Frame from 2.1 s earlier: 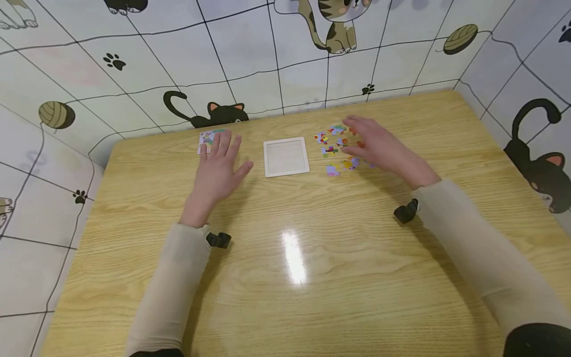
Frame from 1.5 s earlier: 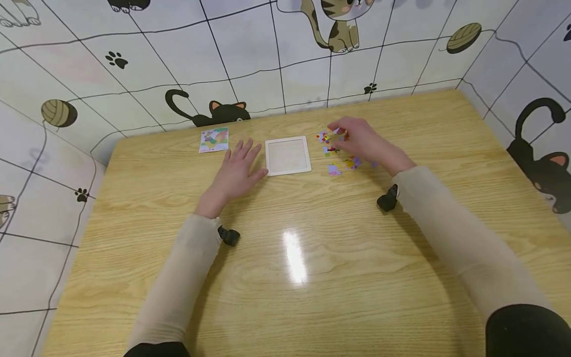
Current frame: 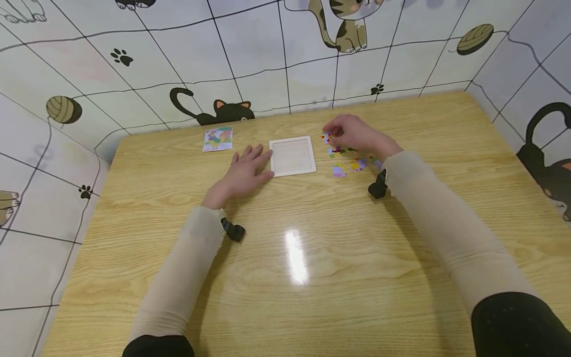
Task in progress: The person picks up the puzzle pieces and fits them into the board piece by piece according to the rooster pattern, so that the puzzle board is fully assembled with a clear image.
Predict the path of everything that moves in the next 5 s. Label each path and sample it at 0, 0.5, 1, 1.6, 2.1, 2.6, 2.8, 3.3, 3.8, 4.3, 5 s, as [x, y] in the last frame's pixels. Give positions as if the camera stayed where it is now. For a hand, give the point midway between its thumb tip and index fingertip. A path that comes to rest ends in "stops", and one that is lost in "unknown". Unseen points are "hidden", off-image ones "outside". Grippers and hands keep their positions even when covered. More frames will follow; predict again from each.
puzzle piece with red and yellow rooster head: [327, 137] [328, 137] [328, 138] [298, 145] [281, 147] stops
right hand: [331, 137] [331, 138] [331, 136] [301, 141] [285, 142] [283, 143] [283, 143] [282, 144] [282, 144] [282, 144] [292, 129]

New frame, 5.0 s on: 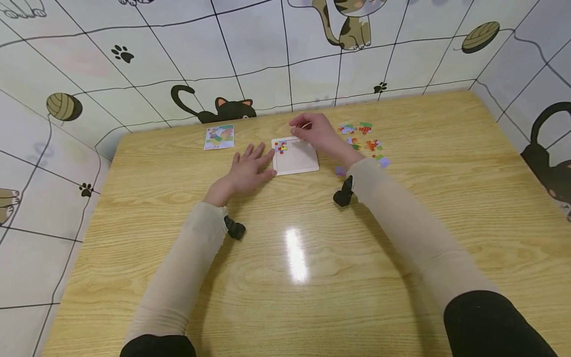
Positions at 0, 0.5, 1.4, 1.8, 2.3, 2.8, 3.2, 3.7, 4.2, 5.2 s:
right hand: [295, 128] [337, 117] [356, 121] [355, 122] [352, 124] [352, 124] [348, 129] [348, 129] [349, 129] [342, 125]

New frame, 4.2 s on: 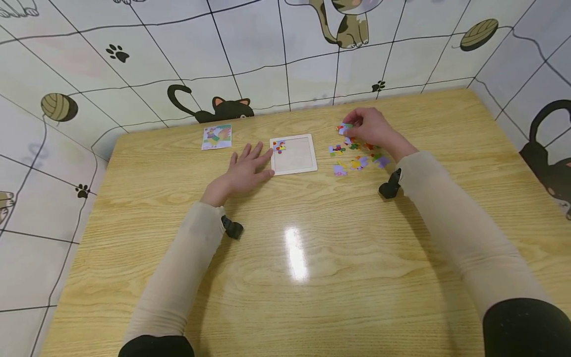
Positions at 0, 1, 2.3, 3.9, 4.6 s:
lavender and green puzzle piece: [344, 129] [335, 127] [296, 141] [288, 144] [288, 144]
right hand: [347, 128] [340, 124] [300, 139] [292, 142] [291, 142]

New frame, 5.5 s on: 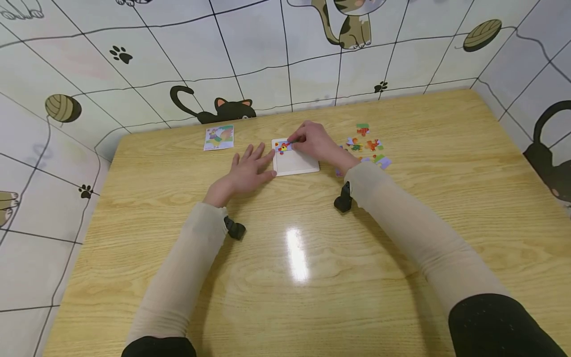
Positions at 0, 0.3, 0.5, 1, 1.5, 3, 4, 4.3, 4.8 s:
right hand: [294, 144] [294, 144] [294, 143] [309, 128] [348, 120] [367, 125] [367, 127] [369, 126] [359, 124]

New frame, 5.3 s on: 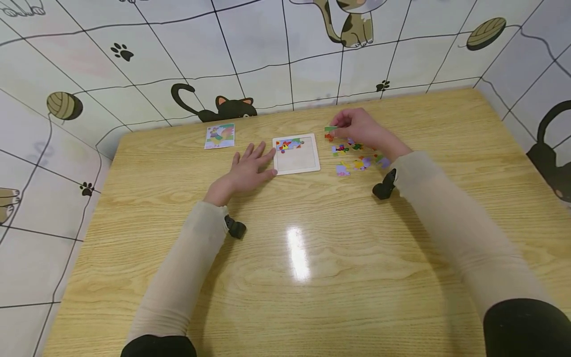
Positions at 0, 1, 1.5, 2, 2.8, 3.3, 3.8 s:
green and orange corner puzzle piece: [331, 133] [306, 141] stops
right hand: [335, 130] [310, 138] stops

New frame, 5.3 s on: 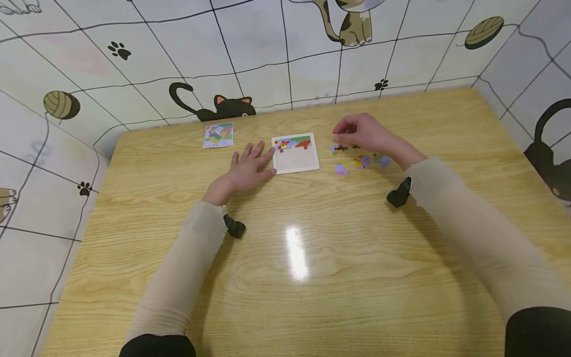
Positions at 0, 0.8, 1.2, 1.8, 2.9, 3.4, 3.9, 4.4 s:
lavender and dark red puzzle piece: [338, 148] [338, 148] [339, 148] [338, 148] [323, 148] [307, 151] [294, 151] [286, 151]
right hand: [338, 137] [346, 146] [344, 147] [344, 147] [331, 146] [314, 149] [300, 149] [291, 150]

